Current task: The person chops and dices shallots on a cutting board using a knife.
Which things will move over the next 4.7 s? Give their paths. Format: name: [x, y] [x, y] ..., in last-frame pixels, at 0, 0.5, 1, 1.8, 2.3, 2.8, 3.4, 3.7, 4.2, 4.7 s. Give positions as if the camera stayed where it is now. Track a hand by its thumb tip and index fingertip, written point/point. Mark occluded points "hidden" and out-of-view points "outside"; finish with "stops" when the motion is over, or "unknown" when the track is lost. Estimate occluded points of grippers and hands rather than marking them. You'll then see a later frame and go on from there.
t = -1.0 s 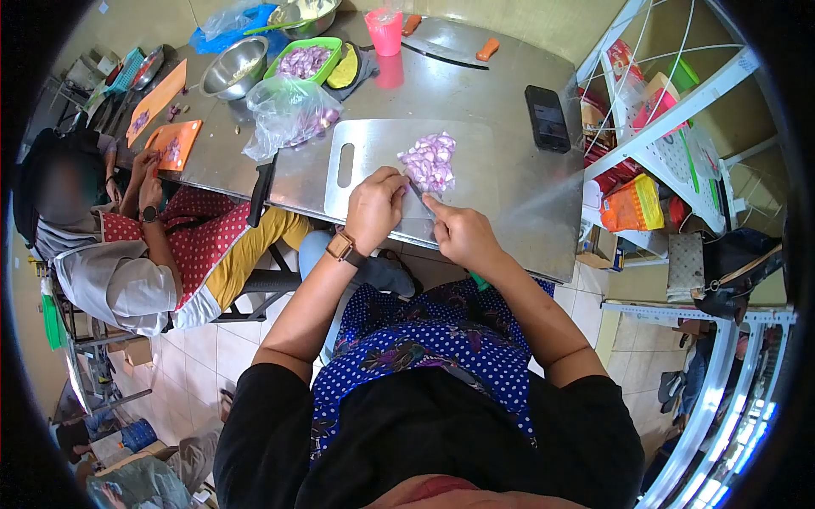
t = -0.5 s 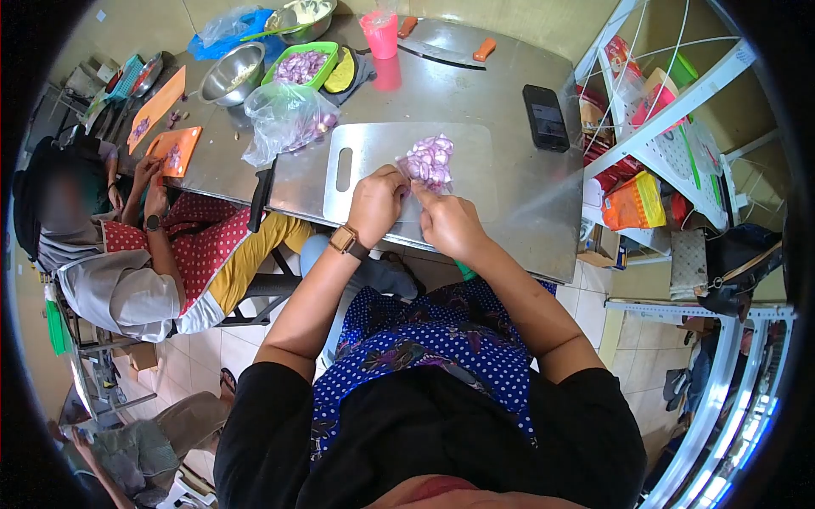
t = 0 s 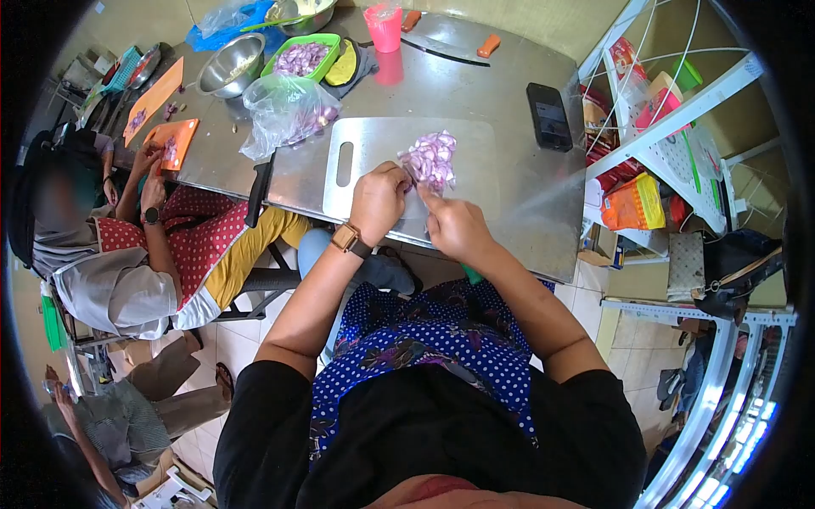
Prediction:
kitchen knife with green handle: [427, 201] [429, 206] [426, 198] [428, 209] [424, 216] [426, 198] [419, 199] [411, 189] [416, 199] [420, 206]
right hand: [434, 221]/[423, 188] [436, 224]/[425, 193] [435, 224]/[426, 190] [438, 224]/[425, 194] [437, 227]/[419, 197] [437, 209]/[420, 183] [431, 214]/[413, 187] [426, 211]/[408, 181] [428, 219]/[412, 187] [430, 222]/[416, 191]

